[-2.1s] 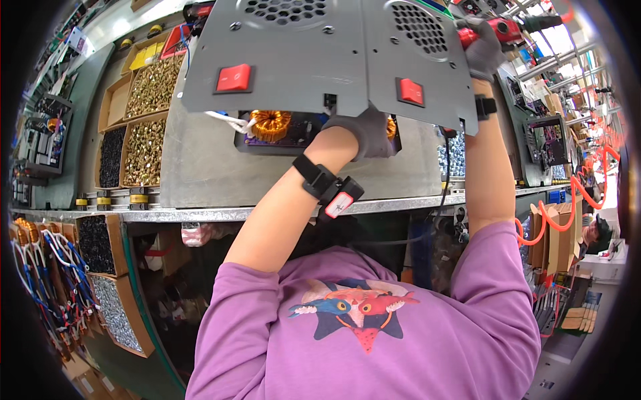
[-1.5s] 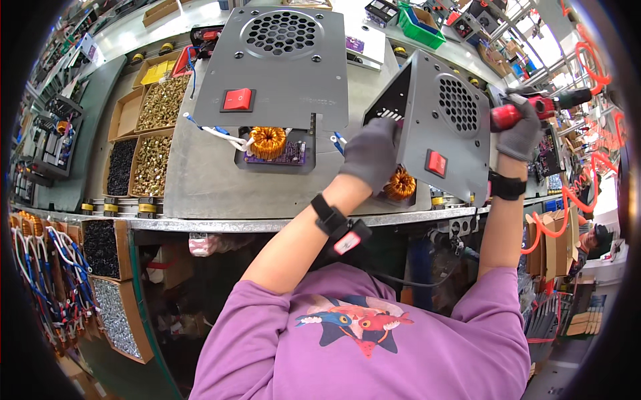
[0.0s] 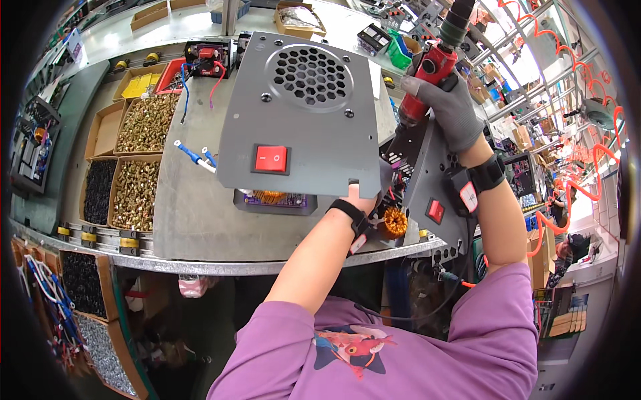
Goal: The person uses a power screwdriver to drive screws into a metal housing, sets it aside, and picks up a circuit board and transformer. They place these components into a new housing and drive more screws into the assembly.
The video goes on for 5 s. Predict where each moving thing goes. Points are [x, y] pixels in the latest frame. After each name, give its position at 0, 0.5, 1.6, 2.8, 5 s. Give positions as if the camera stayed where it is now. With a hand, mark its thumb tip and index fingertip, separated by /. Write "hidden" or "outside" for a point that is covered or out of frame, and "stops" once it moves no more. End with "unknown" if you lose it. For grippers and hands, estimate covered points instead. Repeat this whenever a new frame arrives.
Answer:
gray metal housing with fan and coil: [298, 120] [298, 120] [286, 114] [310, 116] [301, 121]
gray metal housing with fan and coil: [421, 185] [410, 173] [430, 153] stops
red power screwdriver: [434, 66] [438, 42] [419, 41] outside outside
left hand: [378, 171]/[375, 169] [370, 153]/[366, 153] [284, 193]/[280, 158] [260, 139]/[260, 142] [278, 206]/[266, 171]
right hand: [409, 82]/[412, 70] [410, 43]/[417, 34] [389, 37]/[391, 36] outside unknown

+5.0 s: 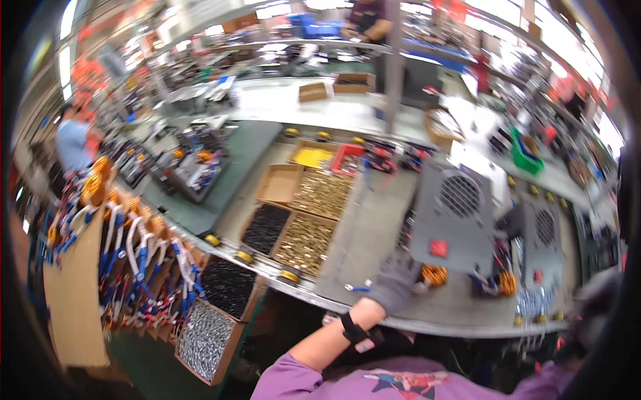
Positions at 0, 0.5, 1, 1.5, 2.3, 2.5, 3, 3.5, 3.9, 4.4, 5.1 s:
gray metal housing with fan and coil: [449, 222] [428, 226] [411, 238] [416, 233] [406, 240] [414, 255] [400, 241] [446, 232] stops
gray metal housing with fan and coil: [531, 245] [531, 245] [531, 245] [531, 245] [531, 245] [531, 245] [531, 245] [531, 245] [515, 248] [513, 274] [496, 265]
left hand: [420, 282]/[418, 255] [391, 294]/[406, 268] [417, 192]/[415, 193] [385, 238]/[390, 238] [327, 246]/[342, 249] [320, 241]/[344, 258] [321, 215]/[333, 219] [428, 298]/[430, 276] [478, 304]/[477, 288] [470, 320]/[478, 293] [486, 252]/[483, 246]

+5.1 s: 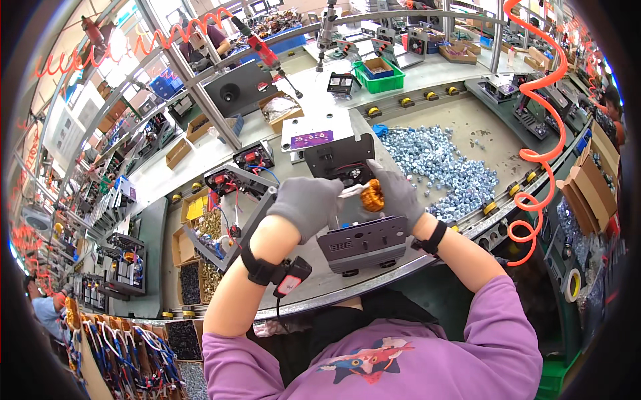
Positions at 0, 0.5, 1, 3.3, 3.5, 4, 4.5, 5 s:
gray metal housing with fan and coil: [356, 205] [371, 203] [391, 193] [391, 179] stops
silver pneumatic screwdriver: hidden hidden hidden hidden hidden [471, 295] [395, 280] [386, 278]
left hand: [331, 202]/[325, 199] [338, 223]/[336, 210] [355, 222]/[369, 221] [221, 349]/[220, 350] [203, 392]/[199, 387] [201, 375]/[200, 371] [293, 288]/[291, 279] [217, 397]/[199, 393]
right hand: [363, 210]/[368, 161] [424, 225]/[410, 201] [390, 211]/[386, 188] [508, 260]/[505, 257] [496, 258]/[498, 237] [493, 311]/[475, 285] [403, 291]/[389, 279] [394, 290]/[383, 282]

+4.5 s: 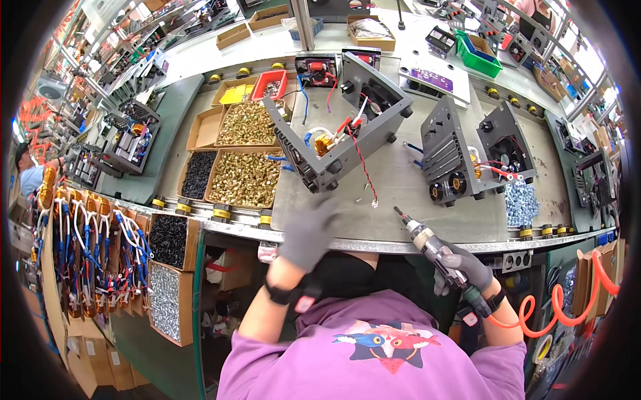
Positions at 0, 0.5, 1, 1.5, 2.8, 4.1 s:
silver pneumatic screwdriver: [441, 255] [430, 249] [430, 251] [426, 250] [411, 272] [389, 228]
left hand: [326, 218]/[329, 207] [182, 314]/[163, 304] [170, 311]/[166, 303] [211, 261]/[206, 248] [329, 217]/[332, 212] [339, 111]/[313, 125]
right hand: [449, 271]/[430, 251] [438, 265]/[421, 251] [436, 269]/[419, 245] [428, 267]/[414, 246] [433, 305]/[389, 255] [388, 248]/[379, 205]

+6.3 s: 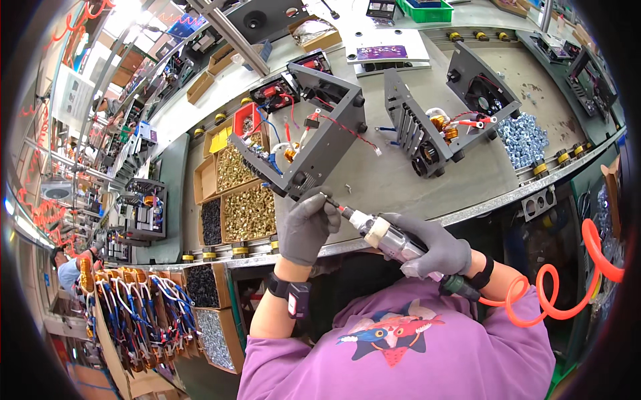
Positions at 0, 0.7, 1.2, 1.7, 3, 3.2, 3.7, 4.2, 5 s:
gray metal housing with fan and coil: [306, 135] [311, 131] [311, 133] [312, 134] [343, 129] stops
gray metal housing with fan and coil: [449, 112] [449, 112] [449, 112] [449, 112] [449, 112] [449, 112] [461, 121] [451, 118] [450, 120]
silver pneumatic screwdriver: [399, 244] [382, 222] [381, 220] [377, 216] [452, 251] [466, 253] [502, 241] [486, 229] [473, 222]
left hand: [317, 197]/[329, 192] [280, 149]/[281, 142] [282, 154]/[282, 151] [283, 156]/[284, 151] [374, 179]/[391, 172] [401, 171]/[407, 169] [437, 103]/[451, 82] [425, 118]/[420, 116] [419, 119]/[420, 115]
right hand: [405, 271]/[381, 220] [386, 246]/[370, 199] [385, 244]/[366, 197] [377, 235]/[357, 191] [456, 278]/[442, 215] [468, 282]/[458, 219] [503, 263]/[494, 211] [486, 247]/[473, 203] [472, 241]/[464, 193]

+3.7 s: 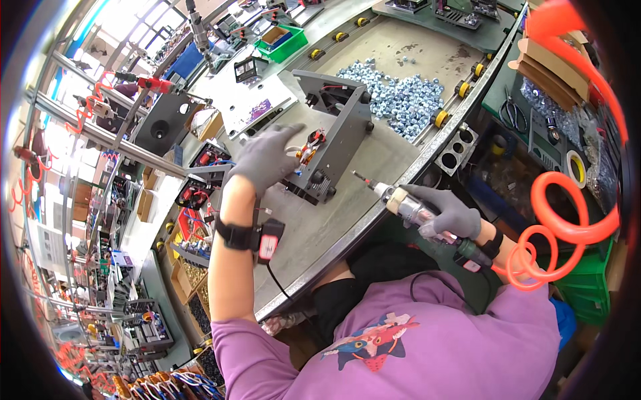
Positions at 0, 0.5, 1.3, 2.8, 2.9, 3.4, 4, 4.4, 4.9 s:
gray metal housing with fan and coil: [325, 138] [322, 138] [320, 142] [309, 135] [309, 135] [316, 136] [313, 138] [300, 126] [305, 151]
silver pneumatic screwdriver: [421, 214] [402, 212] [387, 213] [407, 234] [408, 227] [394, 216] [387, 215] [411, 212] [480, 182]
left hand: [289, 142]/[291, 116] [295, 156]/[294, 155] [292, 159]/[294, 155] [326, 208]/[333, 209] [311, 201]/[312, 192] [292, 159]/[287, 161] [293, 161]/[287, 167] [376, 176]/[367, 155] [279, 166]/[281, 165]
right hand: [427, 234]/[402, 191] [405, 229]/[381, 196] [390, 231]/[368, 193] [422, 258]/[381, 209] [422, 249]/[384, 201] [406, 235]/[377, 197] [391, 232]/[369, 194] [418, 238]/[388, 191] [476, 167]/[471, 178]

